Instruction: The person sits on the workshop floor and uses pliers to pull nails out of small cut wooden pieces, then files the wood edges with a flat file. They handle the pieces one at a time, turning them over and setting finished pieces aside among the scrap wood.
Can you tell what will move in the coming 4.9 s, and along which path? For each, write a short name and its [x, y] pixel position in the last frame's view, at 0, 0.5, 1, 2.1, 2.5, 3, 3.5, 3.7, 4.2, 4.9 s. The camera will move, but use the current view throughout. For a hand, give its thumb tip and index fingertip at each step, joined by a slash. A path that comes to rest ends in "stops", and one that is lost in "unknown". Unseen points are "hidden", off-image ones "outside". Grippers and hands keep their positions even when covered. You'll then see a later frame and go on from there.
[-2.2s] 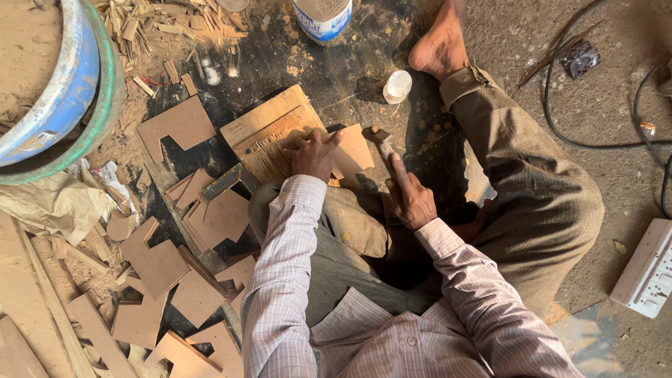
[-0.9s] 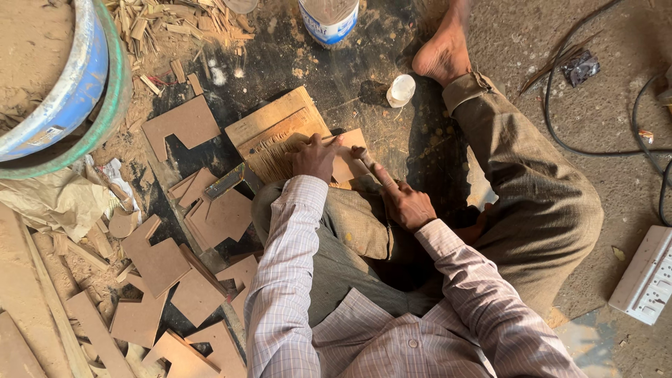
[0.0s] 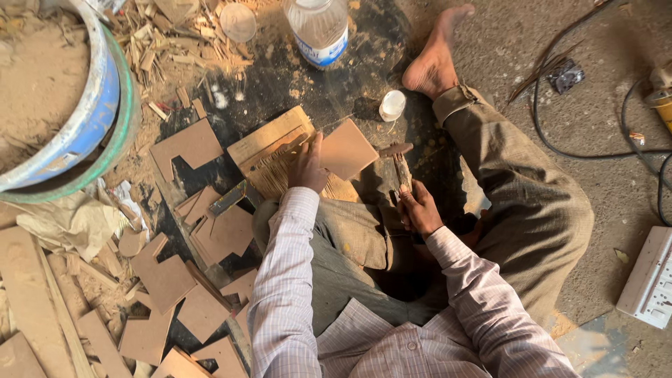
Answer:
notched wooden piece: [345, 150] [341, 187] [344, 205] [372, 217] [375, 224] [361, 233] [324, 250] [313, 261] [313, 266] [315, 267]
wooden-handled hammer: [402, 175] [390, 183] [394, 189] stops
blue-handled pliers: hidden hidden hidden [412, 214] [412, 214] [412, 214] [412, 214] [411, 209] [424, 218] [368, 289]
left hand: [326, 166]/[322, 128] [355, 209]/[354, 192] [358, 237]/[351, 202] [385, 289]/[376, 210] [390, 292]/[379, 212] [376, 276]/[368, 228] [301, 255]/[307, 241] [288, 264]/[292, 250] [294, 278]/[284, 263] [295, 279]/[285, 266]
right hand: [399, 185]/[400, 180] [385, 205]/[391, 184] [394, 217]/[387, 199] [380, 295]/[385, 212] [382, 303]/[385, 218] [382, 309]/[383, 229] [398, 218]/[418, 192] [396, 217]/[414, 199] [416, 222]/[429, 214] [378, 294]/[384, 274]

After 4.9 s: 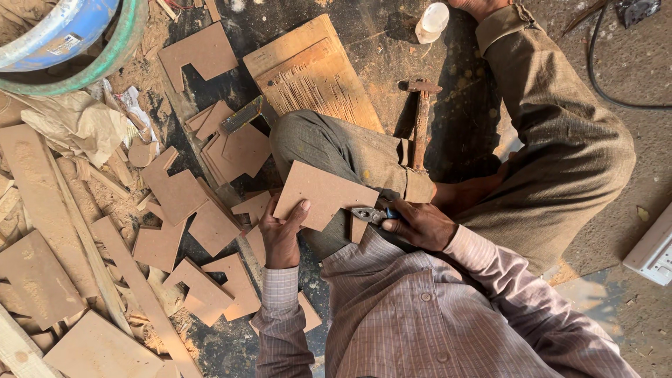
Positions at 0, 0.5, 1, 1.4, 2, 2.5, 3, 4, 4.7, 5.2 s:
notched wooden piece: [326, 196] [325, 198] [325, 199] [325, 198] [319, 193] [319, 194] [324, 196] [336, 200] [358, 193] [360, 193]
blue-handled pliers: [382, 215] [383, 211] [379, 209] [379, 209] [379, 211] [378, 210] [387, 211] [442, 143] stops
left hand: [305, 206]/[295, 194] [304, 206]/[296, 194] [305, 209]/[296, 197] [305, 209]/[292, 193] [362, 209]/[355, 204] [358, 211]/[348, 203] [377, 223]/[336, 184] [354, 253]/[322, 170] [371, 253]/[346, 177] [374, 244]/[343, 174]
right hand: [386, 228]/[393, 212] [389, 222]/[391, 218] [386, 214]/[386, 218] [386, 216]/[384, 224] [387, 216]/[385, 224] [383, 215]/[386, 225] [396, 216]/[391, 224] [406, 200]/[414, 144] [373, 271]/[364, 183] [380, 267]/[367, 186]

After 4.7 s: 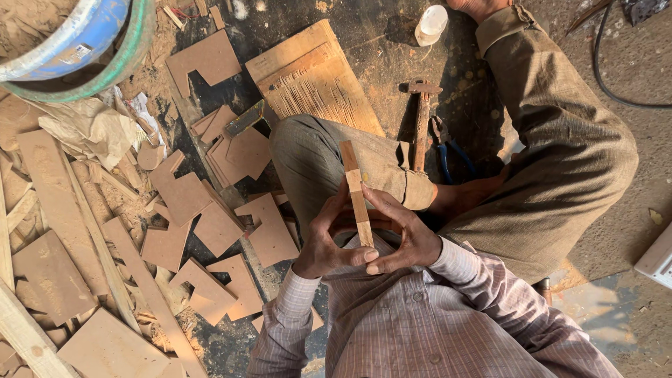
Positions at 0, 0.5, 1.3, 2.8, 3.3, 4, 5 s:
notched wooden piece: [357, 195] [360, 195] [364, 201] [369, 217] [333, 217] [352, 177] [361, 157]
flat metal file with handle: hidden hidden hidden hidden [554, 272] [575, 277] [437, 246]
left hand: [369, 255]/[346, 179] [372, 246]/[344, 177] [377, 249]/[348, 178] [383, 248]/[354, 188] [340, 253]/[326, 202] [363, 214]/[348, 167] [391, 193]/[336, 131]
right hand: [372, 273]/[364, 185] [379, 269]/[367, 188] [385, 270]/[369, 197] [396, 276]/[374, 208] [422, 220]/[434, 181] [587, 267]/[570, 269] [437, 283]/[451, 238]

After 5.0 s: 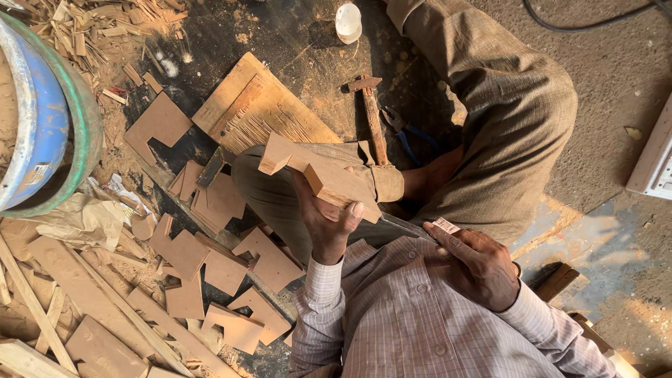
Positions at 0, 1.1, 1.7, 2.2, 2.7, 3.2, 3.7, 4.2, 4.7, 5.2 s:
notched wooden piece: [322, 177] [330, 177] [332, 177] [333, 177] [324, 182] [319, 190] [309, 196] [317, 187] [321, 108] [328, 101]
flat metal file with handle: [422, 233] [425, 234] [426, 233] [427, 233] [424, 235] [420, 236] [415, 230] [420, 222] [438, 191] [455, 182]
left hand: [358, 205]/[294, 158] [365, 204]/[300, 160] [366, 204]/[299, 162] [369, 207]/[299, 166] [369, 218]/[295, 178] [365, 218]/[291, 190] [362, 222]/[284, 200] [360, 217]/[285, 201] [349, 175]/[304, 145] [344, 132]/[299, 89]
right hand: [432, 267]/[430, 225] [437, 256]/[434, 225] [435, 263]/[435, 226] [439, 261]/[437, 225] [445, 265]/[435, 229] [430, 257]/[427, 228] [429, 254]/[426, 221] [429, 238]/[422, 209] [445, 213]/[442, 185] [461, 203]/[449, 191]

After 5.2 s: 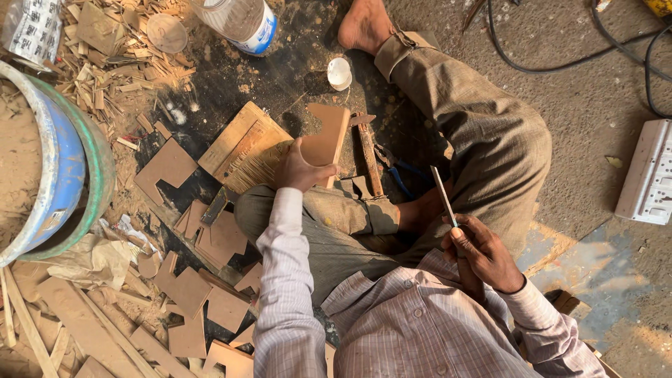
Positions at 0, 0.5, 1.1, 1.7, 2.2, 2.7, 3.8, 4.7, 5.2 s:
notched wooden piece: [326, 140] [308, 170] [343, 211] [358, 222] [371, 233] [378, 233] [381, 236] [382, 235] [361, 229]
flat metal file with handle: [449, 213] [415, 233] [405, 210] [406, 242] [421, 233] [410, 219] [402, 219] [476, 256] [469, 271]
left hand: [341, 168]/[298, 129] [320, 195]/[311, 149] [340, 228]/[350, 207] [400, 271]/[356, 214] [401, 278]/[359, 211] [406, 281]/[370, 214] [408, 281]/[375, 218] [424, 278]/[374, 219] [405, 262]/[354, 218]
right hand: [456, 233]/[444, 222] [428, 248]/[416, 222] [379, 250]/[376, 209] [383, 268]/[388, 242] [399, 273]/[387, 232] [407, 274]/[384, 217] [412, 281]/[380, 219] [481, 262]/[461, 265] [477, 281]/[459, 277]

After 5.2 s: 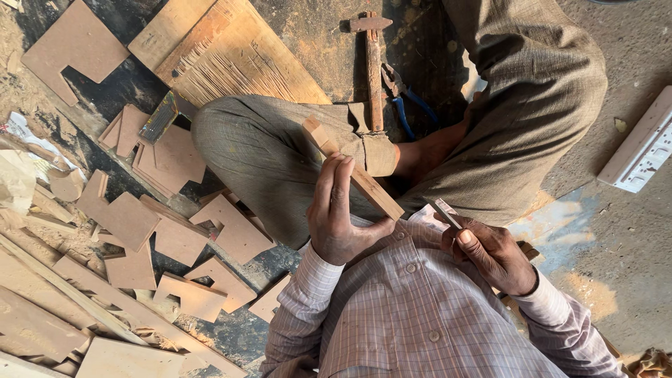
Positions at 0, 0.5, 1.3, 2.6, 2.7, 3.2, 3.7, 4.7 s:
notched wooden piece: [354, 170] [330, 178] [326, 178] [318, 177] stops
flat metal file with handle: [455, 222] [423, 229] [419, 243] [408, 230] [407, 230] [403, 227] [399, 226] [407, 220]
left hand: [395, 210]/[350, 158] [379, 220]/[318, 172] [377, 212]/[323, 173] [367, 204]/[324, 177] [366, 202]/[324, 178] [368, 201]/[322, 179] [369, 201]/[317, 180] [366, 201]/[344, 192]
right hand: [463, 234]/[441, 226] [443, 249]/[431, 226] [430, 260]/[433, 245] [424, 257]/[431, 242] [422, 256]/[430, 241] [421, 257]/[430, 240] [418, 257]/[428, 242] [423, 238]/[423, 219]

